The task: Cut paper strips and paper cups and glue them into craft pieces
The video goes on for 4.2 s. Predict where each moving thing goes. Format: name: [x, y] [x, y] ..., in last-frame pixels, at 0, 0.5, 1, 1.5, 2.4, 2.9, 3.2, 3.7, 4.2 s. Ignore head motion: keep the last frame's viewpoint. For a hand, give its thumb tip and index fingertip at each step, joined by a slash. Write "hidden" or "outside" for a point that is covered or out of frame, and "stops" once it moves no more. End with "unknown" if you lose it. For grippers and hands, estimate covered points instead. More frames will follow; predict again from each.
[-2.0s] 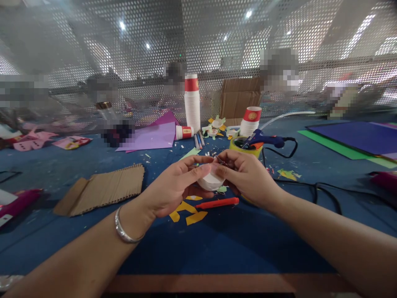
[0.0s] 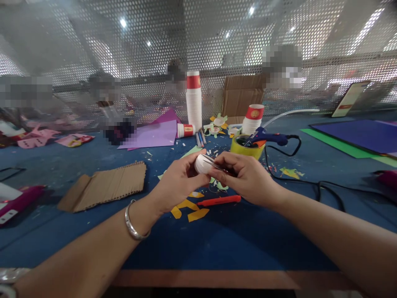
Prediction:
yellow-handled scissors: [228, 172] [228, 173] [228, 173] [227, 172] [228, 173] [225, 175] [225, 177] [226, 173] [240, 169]
left hand: [215, 179]/[212, 153] [214, 178]/[213, 152] [209, 176]/[210, 152] [206, 167]/[210, 158] [208, 166]/[212, 156] [210, 171]/[213, 160] [210, 171]/[211, 160] [209, 166]/[212, 156] [214, 170]/[208, 149]
right hand: [207, 173]/[213, 175] [208, 173]/[214, 175] [208, 173]/[213, 176] [209, 175]/[214, 178] [209, 175]/[215, 178] [209, 179]/[212, 181] [211, 181]/[214, 183] [209, 177]/[215, 180] [215, 156]/[217, 155]

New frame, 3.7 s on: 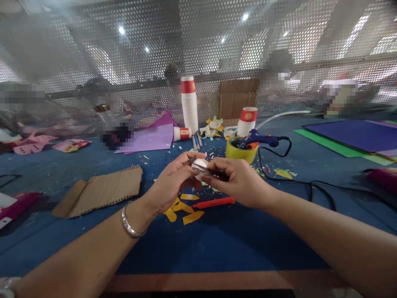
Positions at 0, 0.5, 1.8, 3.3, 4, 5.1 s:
white paper cup bottom: [200, 166] [203, 165] [191, 161] stops
yellow-handled scissors: [220, 175] [233, 171] [230, 169] [227, 174] stops
left hand: [202, 169]/[205, 158] [207, 172]/[202, 152] [199, 177]/[187, 163] [198, 172]/[189, 164] [198, 176]/[196, 151] [194, 169]/[202, 154]
right hand: [203, 179]/[209, 182] [208, 159]/[211, 158] [207, 161]/[207, 167] [204, 169]/[220, 184] [206, 167]/[221, 182] [205, 167]/[224, 181]

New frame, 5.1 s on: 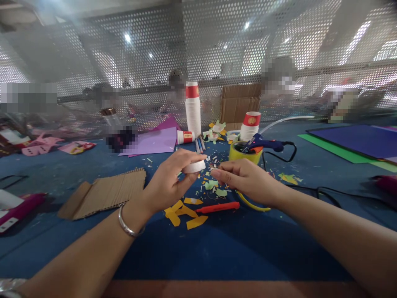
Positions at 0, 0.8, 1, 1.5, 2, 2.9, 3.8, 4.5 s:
white paper cup bottom: [194, 166] [199, 195] [200, 196] [204, 196] [200, 175] [202, 180] [203, 182] [201, 178]
left hand: [199, 172]/[207, 157] [211, 192]/[203, 200] [216, 194]/[203, 201] [218, 196]/[208, 198] [206, 177]/[204, 178] [211, 186]/[208, 188] [214, 187]/[202, 193] [216, 181]/[205, 175]
right hand: [210, 171]/[229, 185] [205, 191]/[213, 194] [207, 193]/[215, 195] [210, 192]/[220, 189] [210, 180]/[213, 174] [210, 188]/[229, 190] [212, 181]/[227, 190] [209, 178]/[219, 179]

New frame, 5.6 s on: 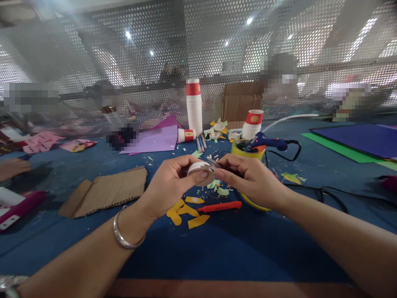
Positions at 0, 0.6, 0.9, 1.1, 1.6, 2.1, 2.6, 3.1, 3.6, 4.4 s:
white paper cup bottom: [201, 173] [194, 169] [190, 168] [191, 170] [191, 170] [193, 173] [198, 175] [202, 179] stops
left hand: [212, 173]/[208, 171] [207, 171]/[200, 173] [204, 169]/[194, 175] [204, 169]/[190, 177] [204, 168]/[192, 177] [209, 169]/[199, 174] [210, 169]/[199, 173] [214, 172]/[201, 176] [213, 173]/[200, 177] [214, 169]/[204, 174]
right hand: [213, 171]/[219, 177] [213, 176]/[224, 179] [214, 177]/[226, 183] [213, 175]/[228, 184] [214, 174]/[230, 186] [214, 174]/[230, 185] [217, 174]/[231, 183] [217, 176]/[228, 184] [217, 176]/[229, 184] [217, 173]/[224, 177]

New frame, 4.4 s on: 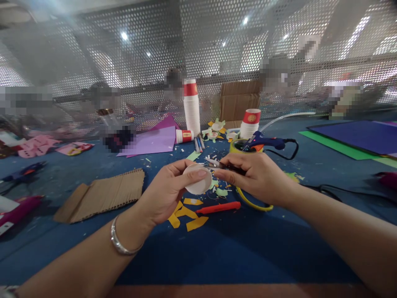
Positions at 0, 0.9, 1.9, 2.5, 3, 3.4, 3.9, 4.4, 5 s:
white paper cup bottom: [197, 180] [199, 185] [195, 184] [205, 194] [197, 184] [201, 175] [203, 174] [208, 190] [201, 172]
yellow-handled scissors: [232, 171] [231, 175] [232, 175] [235, 177] [241, 173] [237, 176] [237, 176] [239, 177] [236, 175]
left hand: [211, 170]/[201, 175] [213, 175]/[203, 182] [213, 178]/[202, 182] [219, 186]/[213, 187] [207, 171]/[204, 174] [204, 170]/[196, 157] [209, 174]/[202, 163] [210, 175]/[207, 177] [211, 187]/[208, 159]
right hand: [214, 174]/[222, 177] [214, 176]/[227, 185] [214, 174]/[227, 184] [211, 183]/[220, 185] [218, 170]/[225, 176] [212, 167]/[217, 176] [209, 174]/[214, 177] [209, 182]/[216, 182] [215, 163]/[216, 172]

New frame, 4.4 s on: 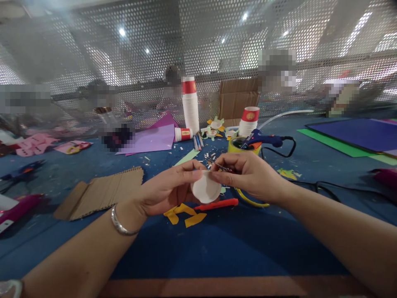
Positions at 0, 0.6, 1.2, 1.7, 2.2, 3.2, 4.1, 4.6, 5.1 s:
white paper cup bottom: [206, 187] [199, 170] [194, 161] [195, 165] [197, 167] [197, 166] [194, 170] [192, 172] [201, 187]
yellow-handled scissors: [236, 174] [233, 172] [229, 176] [229, 177] [228, 178] [232, 176] stops
left hand: [208, 172]/[205, 175] [209, 184]/[206, 157] [202, 172]/[201, 149] [203, 174]/[206, 153] [201, 181]/[206, 156] [203, 182]/[202, 158] [197, 181]/[201, 163] [198, 169]/[198, 171] [215, 184]/[208, 195]
right hand: [206, 179]/[214, 179] [213, 160]/[213, 169] [208, 172]/[218, 186] [207, 176]/[223, 187] [206, 179]/[223, 189] [208, 174]/[220, 184] [208, 174]/[227, 182] [211, 176]/[229, 179] [209, 179]/[214, 185]

